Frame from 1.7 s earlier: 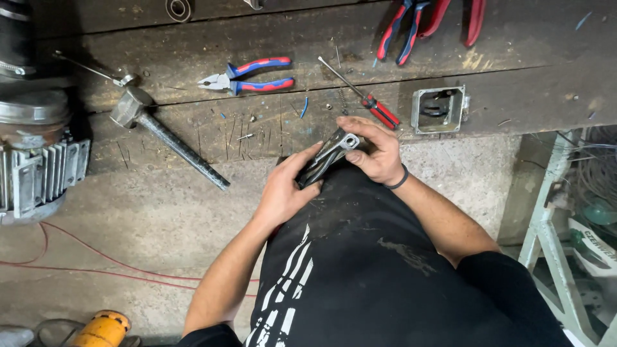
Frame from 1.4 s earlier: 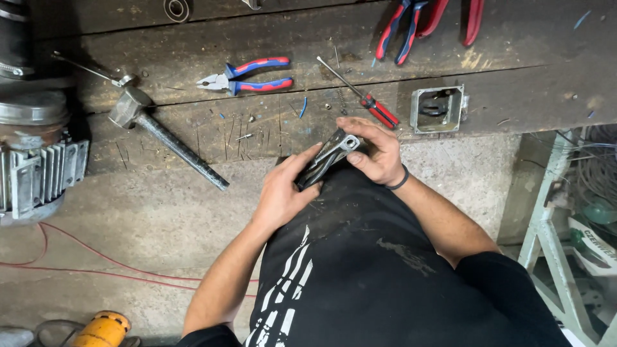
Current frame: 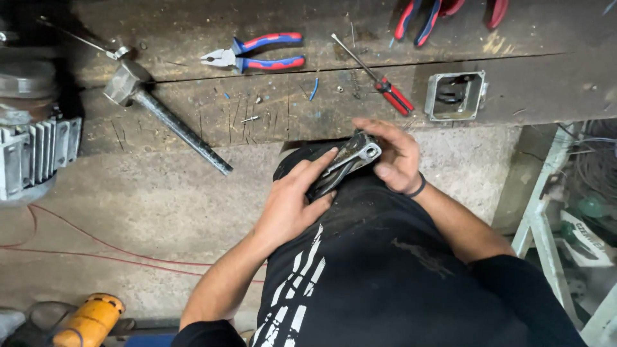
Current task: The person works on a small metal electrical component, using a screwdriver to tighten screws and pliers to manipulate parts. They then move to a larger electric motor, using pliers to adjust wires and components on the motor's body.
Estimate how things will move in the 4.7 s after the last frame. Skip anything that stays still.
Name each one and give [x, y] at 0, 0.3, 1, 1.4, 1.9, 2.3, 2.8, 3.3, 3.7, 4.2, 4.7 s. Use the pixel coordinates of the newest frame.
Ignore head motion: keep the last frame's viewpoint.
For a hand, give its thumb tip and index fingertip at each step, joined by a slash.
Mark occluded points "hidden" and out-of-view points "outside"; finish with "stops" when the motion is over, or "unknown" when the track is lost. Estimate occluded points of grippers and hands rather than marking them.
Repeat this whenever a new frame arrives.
hand rivet gun with red grips: [347, 163] [345, 166] [343, 164] [334, 163] [325, 163] [322, 163] [322, 161] [320, 157] stops
small dark metal insert: [357, 94] [357, 94] [357, 94] [357, 94] [357, 102] [357, 108] [367, 136] [343, 144] [341, 140] [336, 144] [336, 143]
left hand: [334, 197]/[335, 150] [332, 198]/[332, 153] [332, 197]/[331, 150] [327, 194]/[323, 149] [320, 195]/[313, 151] [317, 192]/[311, 149] [315, 190]/[311, 148] [313, 187]/[308, 144] stops
right hand: [378, 173]/[364, 129] [410, 194]/[372, 121] [402, 197]/[364, 118] [411, 86]/[408, 69] [353, 105]/[351, 95] [360, 113]/[357, 99] [366, 144]/[371, 128] [352, 152]/[351, 146] [350, 149]/[353, 143] [351, 140]/[350, 142] [350, 142]/[348, 140]

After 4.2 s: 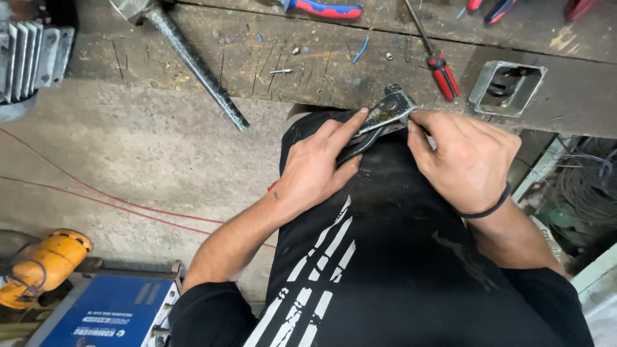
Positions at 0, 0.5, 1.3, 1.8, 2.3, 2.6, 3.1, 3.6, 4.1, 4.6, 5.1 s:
hand rivet gun with red grips: [374, 128] [374, 128] [372, 127] [371, 124] [368, 122] [361, 119] [362, 122] [363, 125] [362, 124] [360, 125] [347, 121]
small coil spring: [408, 50] [408, 50] [408, 50] [408, 50] [408, 50] [408, 50] [409, 51] [405, 112] [403, 109] hidden hidden
small metal screw cap: [389, 56] [389, 56] [389, 56] [389, 56] [389, 56] [389, 56] [389, 56] [389, 56] [389, 56] [389, 56] [383, 76]
left hand: [357, 162]/[363, 108] [357, 160]/[363, 107] [354, 157]/[359, 108] [356, 157]/[362, 110] [357, 152]/[360, 107] [350, 148]/[353, 103] [350, 151]/[354, 106] [353, 154]/[355, 112] [351, 154]/[353, 112] [349, 155]/[351, 112] [344, 149]/[341, 106]
right hand: [417, 116]/[416, 118] [415, 118]/[414, 115] [429, 117]/[430, 109] [406, 156]/[408, 80] [409, 146]/[404, 81] [416, 74]/[430, 46] [409, 59]/[412, 44] [403, 120]/[411, 120] [397, 121]/[407, 113] [400, 103]/[400, 92] [387, 70]/[388, 54]

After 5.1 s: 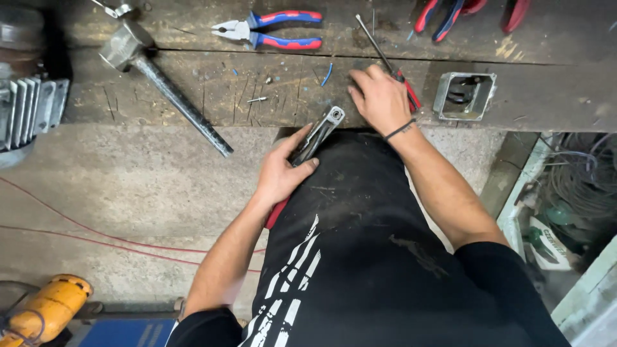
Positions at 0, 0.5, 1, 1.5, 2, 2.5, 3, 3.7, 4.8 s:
hand rivet gun with red grips: [317, 137] [307, 138] [305, 138] [305, 137] [306, 139] [303, 139] [289, 131] [300, 117] [294, 121]
small metal screw cap: [347, 96] [339, 117] [325, 118] [324, 117] [323, 121] [325, 121] [324, 113] [327, 105] [333, 109]
left hand: [318, 162]/[311, 124] [308, 165]/[302, 126] [303, 166]/[298, 127] [302, 165]/[297, 126] [301, 166]/[297, 128] [296, 166]/[295, 129] [287, 160]/[282, 123] [290, 139]/[292, 107] [286, 136]/[288, 113]
right hand: [351, 90]/[350, 75] [338, 121]/[339, 109] [328, 123]/[330, 118] [327, 120]/[326, 118] [326, 124]/[323, 124] [329, 121]/[328, 116] [324, 113]/[332, 110] [332, 110]/[337, 109] [331, 115]/[347, 119]

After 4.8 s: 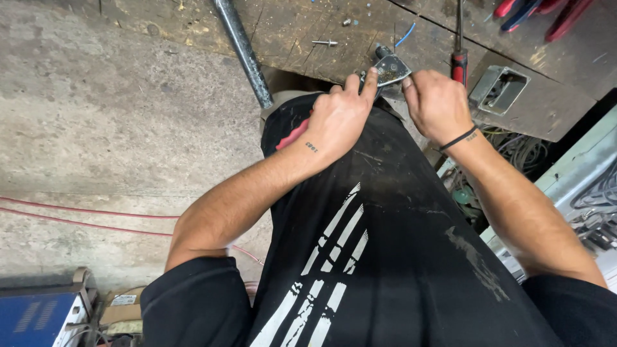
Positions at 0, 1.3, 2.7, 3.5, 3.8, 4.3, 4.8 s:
hand rivet gun with red grips: [375, 83] [392, 95] [387, 94] [392, 91] [393, 90] [395, 84] [398, 85]
red and black screwdriver: [459, 58] [459, 58] [459, 58] [459, 58] [459, 58] [486, 103] [491, 123]
small metal screw cap: [407, 79] [420, 86] [416, 85] [418, 86] [423, 83] [422, 73] [425, 76]
left hand: [357, 98]/[372, 73] [380, 121]/[386, 80] [371, 118]/[383, 81] [375, 118]/[388, 79] [379, 116]/[389, 77] [384, 111]/[389, 71] [388, 111]/[389, 72]
right hand: [405, 85]/[417, 93] [424, 89]/[429, 81] [416, 91]/[428, 93] [417, 93]/[430, 93] [441, 76]/[436, 95] [487, 119]/[502, 104] [502, 141]/[510, 132]

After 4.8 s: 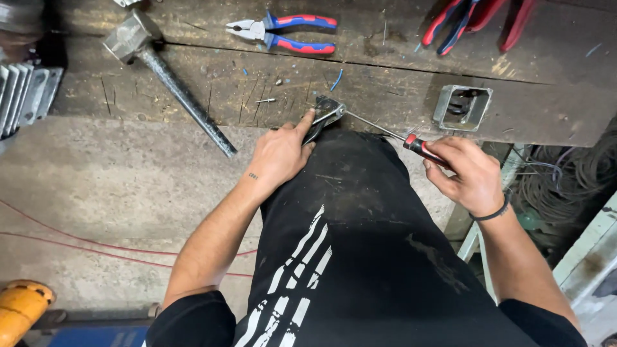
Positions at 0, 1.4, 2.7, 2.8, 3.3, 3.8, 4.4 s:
red and black screwdriver: [413, 143] [406, 143] [406, 141] [405, 144] [405, 141] [401, 142] [399, 142]
right hand: [427, 158]/[428, 149] [427, 175]/[446, 145] [430, 173]/[453, 136] [433, 176]/[442, 151] [450, 165]/[441, 148] [436, 166]/[437, 151] [421, 179]/[443, 152]

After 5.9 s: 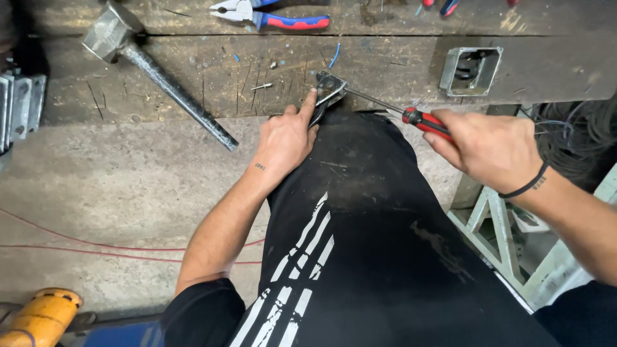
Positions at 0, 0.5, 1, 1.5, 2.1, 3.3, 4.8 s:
hand rivet gun with red grips: [321, 99] [305, 146] [287, 258] [287, 288] [233, 308] [187, 307] [102, 320]
red and black screwdriver: [412, 116] outside outside outside outside outside hidden
small metal screw cap: [344, 89] [313, 169] [274, 268] [271, 296] hidden hidden hidden
silver blind rivet: [262, 86] [262, 86] [274, 88] [287, 176] outside outside outside
left hand: [317, 128]/[312, 89] [290, 164]/[296, 134] [262, 295]/[291, 239] [260, 325]/[283, 269] [207, 323]/[226, 288] [175, 322]/[189, 282] [90, 324]/[100, 299]
right hand: [428, 137]/[441, 116] [425, 35]/[435, 15] [290, 67]/[278, 58] [296, 127]/[285, 127] [221, 329]/[213, 326] [184, 329]/[177, 315] [83, 300]/[86, 284]

